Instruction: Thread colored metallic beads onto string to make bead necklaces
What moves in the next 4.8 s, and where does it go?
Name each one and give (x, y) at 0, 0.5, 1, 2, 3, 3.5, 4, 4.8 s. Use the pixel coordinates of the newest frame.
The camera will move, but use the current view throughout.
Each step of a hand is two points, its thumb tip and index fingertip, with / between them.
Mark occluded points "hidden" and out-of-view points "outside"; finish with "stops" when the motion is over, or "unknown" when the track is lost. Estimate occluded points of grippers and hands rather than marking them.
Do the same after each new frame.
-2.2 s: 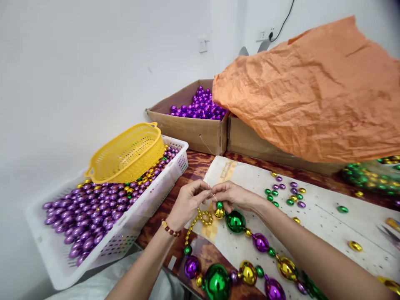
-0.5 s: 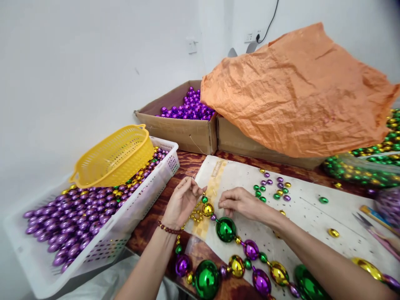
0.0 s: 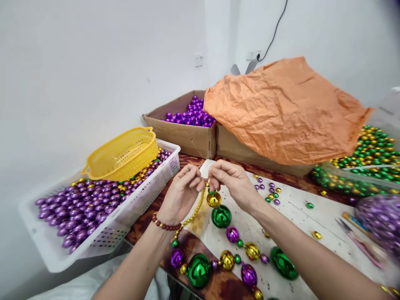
green, purple and gold bead necklace: (222, 246) hidden outside outside hidden hidden hidden hidden
left hand: (197, 169)/(196, 175) (205, 134)/(194, 158) (299, 237)/(298, 229) (225, 191)/(234, 185) unknown

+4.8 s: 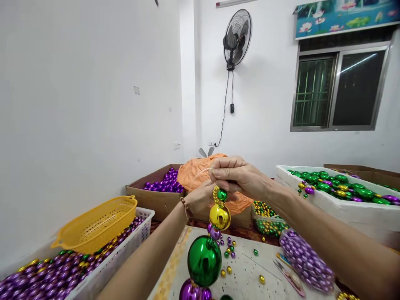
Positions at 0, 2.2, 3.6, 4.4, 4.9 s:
green, purple and gold bead necklace: (208, 250) (268, 231) (241, 281) outside outside
left hand: (227, 181)/(232, 186) (268, 123)/(265, 125) (224, 232)/(222, 237) (232, 258)/(230, 261) (231, 266)/(230, 272)
right hand: (215, 171)/(219, 183) (257, 106)/(262, 111) (236, 227)/(232, 236) (236, 291)/outside (232, 289)/(231, 297)

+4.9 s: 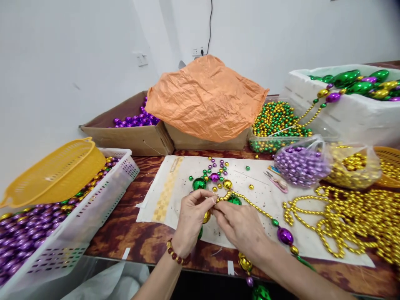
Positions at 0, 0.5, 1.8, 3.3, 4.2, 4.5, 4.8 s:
green, purple and gold bead necklace: (241, 229) (236, 229) (232, 230) (227, 231) (225, 230) (228, 233) (229, 233)
left hand: (218, 196)/(216, 199) (212, 213)/(211, 215) (203, 200)/(202, 198) (197, 202)/(195, 203) (192, 197)/(191, 197) (191, 196)/(189, 198) (198, 197)/(196, 197)
right hand: (218, 212)/(218, 215) (208, 181)/(208, 189) (203, 189)/(202, 194) (204, 196)/(200, 200) (221, 177)/(220, 179) (220, 188)/(222, 192) (213, 184)/(216, 187)

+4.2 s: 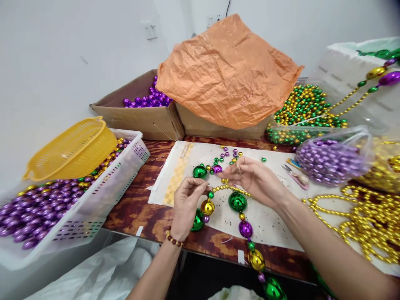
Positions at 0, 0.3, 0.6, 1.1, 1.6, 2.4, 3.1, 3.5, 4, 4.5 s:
right hand: (240, 166)/(239, 169) (236, 178)/(239, 182) (230, 173)/(233, 177) (192, 171)/(192, 173) (215, 192)/(213, 197) (205, 187)/(201, 188) (232, 175)/(233, 177) (226, 180)/(228, 182) (236, 162)/(233, 164) (296, 173)/(293, 173)

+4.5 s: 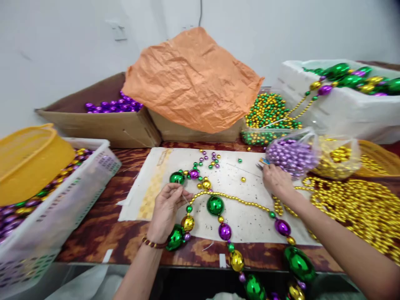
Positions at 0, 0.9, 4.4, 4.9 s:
pink-handled thread snips: (265, 170) (258, 176) (259, 173) (263, 176)
yellow and blue lighter: (265, 162) (265, 162) hidden (250, 150)
left hand: (183, 188)/(180, 188) (179, 189)/(178, 189) (183, 230)/(180, 215) (193, 226)/(188, 215)
right hand: (266, 172)/(264, 172) (253, 178)/(260, 175) (258, 162)/(259, 163) (250, 154)/(251, 152)

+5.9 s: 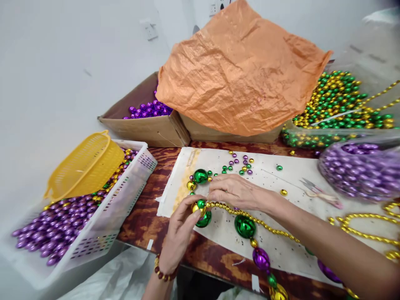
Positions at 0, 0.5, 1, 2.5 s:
yellow and blue lighter: (212, 203) hidden hidden (302, 164)
left hand: (199, 211)/(201, 199) (194, 210)/(197, 201) (194, 211)/(196, 202) (198, 210)/(195, 193)
right hand: (208, 195)/(211, 201) (202, 195)/(211, 201) (201, 196)/(211, 200) (265, 201)/(265, 195)

